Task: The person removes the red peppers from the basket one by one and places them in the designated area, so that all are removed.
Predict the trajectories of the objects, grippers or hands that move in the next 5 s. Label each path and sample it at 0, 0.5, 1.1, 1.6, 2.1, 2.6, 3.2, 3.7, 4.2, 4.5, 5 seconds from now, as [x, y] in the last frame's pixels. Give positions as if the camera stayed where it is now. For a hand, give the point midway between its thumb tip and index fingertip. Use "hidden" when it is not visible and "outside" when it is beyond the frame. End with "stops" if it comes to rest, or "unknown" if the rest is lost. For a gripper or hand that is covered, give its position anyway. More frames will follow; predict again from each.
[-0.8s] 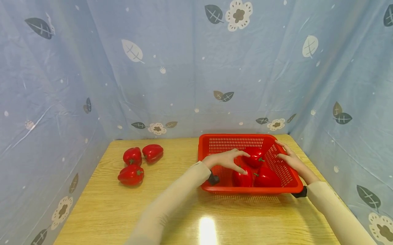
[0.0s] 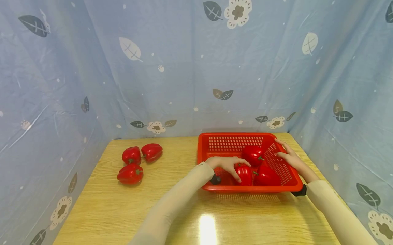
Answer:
red bell pepper: [243, 175] [243, 174] [243, 172] [243, 170] [241, 167] [238, 164] [235, 161] [232, 158] [228, 155] [225, 153] [215, 151]
left hand: [248, 175] [248, 175] [248, 171] [247, 169] [246, 166] [242, 163] [238, 160] [234, 157] [228, 153] [224, 151] [213, 149]

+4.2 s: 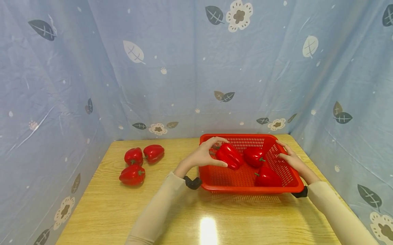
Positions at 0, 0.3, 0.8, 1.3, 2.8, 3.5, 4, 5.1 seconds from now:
red bell pepper: [230, 156] [227, 154] [216, 152] [207, 150] [188, 151] [181, 158] [175, 162] [163, 166]
left hand: [229, 154] [225, 152] [215, 150] [205, 148] [184, 150] [177, 157] [172, 162] [160, 166]

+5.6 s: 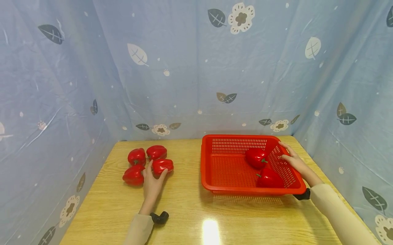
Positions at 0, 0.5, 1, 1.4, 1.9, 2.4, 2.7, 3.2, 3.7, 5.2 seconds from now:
left hand: [159, 166] [158, 165] [159, 166] [158, 166] [158, 166] [158, 165] [157, 165] [158, 166] [157, 167] [164, 158]

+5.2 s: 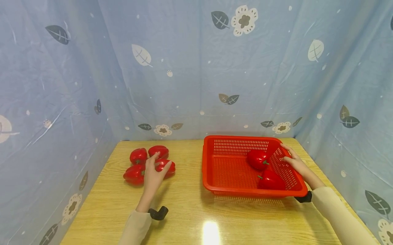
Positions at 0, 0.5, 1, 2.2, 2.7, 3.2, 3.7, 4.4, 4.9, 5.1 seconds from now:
left hand: [165, 159] [172, 156] [182, 154] [208, 138] [220, 136] [234, 138] [244, 143] [251, 147] [253, 151] [254, 151]

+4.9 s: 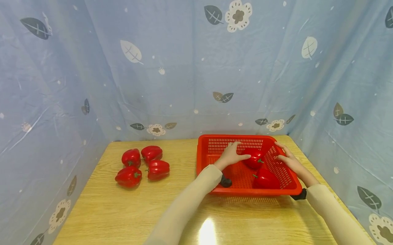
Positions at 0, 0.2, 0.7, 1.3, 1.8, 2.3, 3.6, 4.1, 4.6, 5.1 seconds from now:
red bell pepper: [252, 159] [252, 159] [252, 159] [252, 159] [252, 159] [253, 158] [257, 157] [257, 156] [257, 153] [257, 150]
left hand: [248, 150] [249, 150] [252, 152] [252, 153] [254, 154] [256, 154] [259, 153] [259, 153] [259, 149] [258, 147]

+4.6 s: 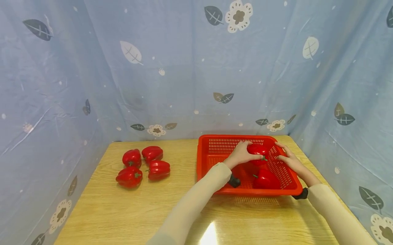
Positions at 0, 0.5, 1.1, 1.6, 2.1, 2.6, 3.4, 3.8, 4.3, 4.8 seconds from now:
red bell pepper: [257, 154] [257, 151] [247, 147] [241, 147] [232, 146] [226, 146] [210, 145] [201, 145] [193, 147] [185, 149]
left hand: [259, 150] [259, 148] [249, 145] [243, 144] [234, 143] [227, 143] [210, 142] [200, 143] [192, 145] [184, 147]

